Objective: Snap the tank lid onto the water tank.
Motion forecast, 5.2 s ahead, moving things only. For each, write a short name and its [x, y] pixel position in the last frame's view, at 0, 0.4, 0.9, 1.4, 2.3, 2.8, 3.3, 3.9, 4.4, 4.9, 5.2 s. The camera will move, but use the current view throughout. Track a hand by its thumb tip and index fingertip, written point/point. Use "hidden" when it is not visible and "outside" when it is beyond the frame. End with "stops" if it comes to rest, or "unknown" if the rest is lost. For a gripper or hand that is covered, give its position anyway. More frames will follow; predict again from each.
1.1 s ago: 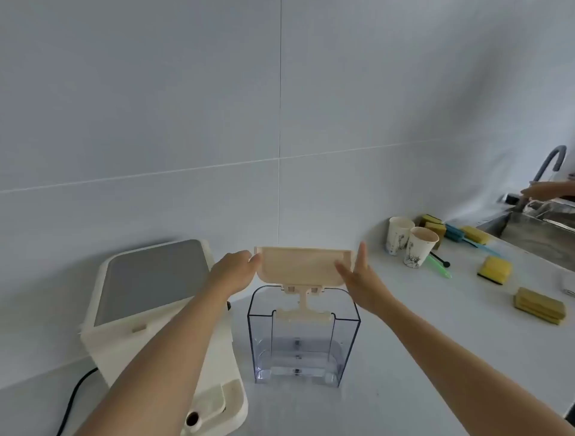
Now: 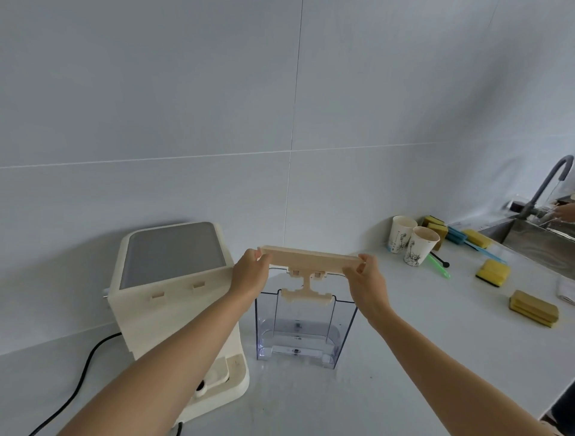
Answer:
cream tank lid: [311, 261] [307, 276] [305, 284] [300, 284] [304, 290] [299, 300] [298, 301] [305, 302] [304, 311] [307, 310] [311, 308]
clear plastic water tank: [302, 324] [302, 324] [302, 324] [301, 330] [300, 333] [289, 360] [289, 361] [291, 364] [297, 360] [301, 359] [302, 358]
left hand: [266, 253]/[265, 257] [266, 288]/[258, 275] [261, 311]/[253, 301] [278, 281]/[253, 291] [281, 270]/[278, 286] [291, 280]/[299, 281] [315, 291]/[303, 286] [325, 328]/[289, 285] [308, 339]/[308, 293] [291, 336]/[289, 280] [292, 342]/[263, 276]
right hand: [347, 267]/[356, 254] [347, 295]/[355, 279] [346, 309]/[354, 293] [330, 272]/[350, 261] [315, 295]/[336, 297] [294, 316]/[316, 333] [311, 272]/[321, 274] [285, 273]/[283, 260] [305, 278]/[313, 277] [322, 297]/[328, 276] [336, 336]/[332, 283]

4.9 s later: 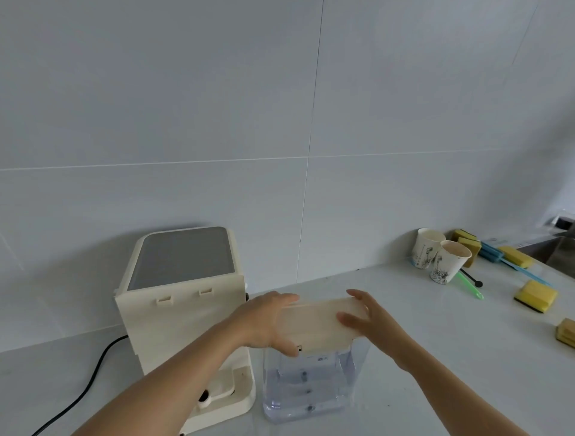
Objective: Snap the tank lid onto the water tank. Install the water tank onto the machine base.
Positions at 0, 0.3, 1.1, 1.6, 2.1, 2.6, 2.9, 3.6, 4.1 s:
cream tank lid: [318, 325] [321, 323] [294, 291] [228, 259] [179, 266] [187, 293] [184, 292] stops
clear plastic water tank: [311, 378] [310, 377] [286, 354] [220, 335] [174, 340] [184, 359] [182, 360] stops
left hand: [299, 352]/[301, 291] [300, 360]/[273, 285] [267, 339]/[252, 296] [191, 313]/[181, 266] [141, 313]/[136, 267] [148, 344]/[147, 295] [145, 347]/[145, 296] stops
right hand: [334, 312]/[342, 290] [348, 357]/[347, 297] [326, 336]/[317, 293] [265, 302]/[256, 262] [212, 307]/[210, 268] [213, 333]/[216, 290] [209, 334]/[213, 288] stops

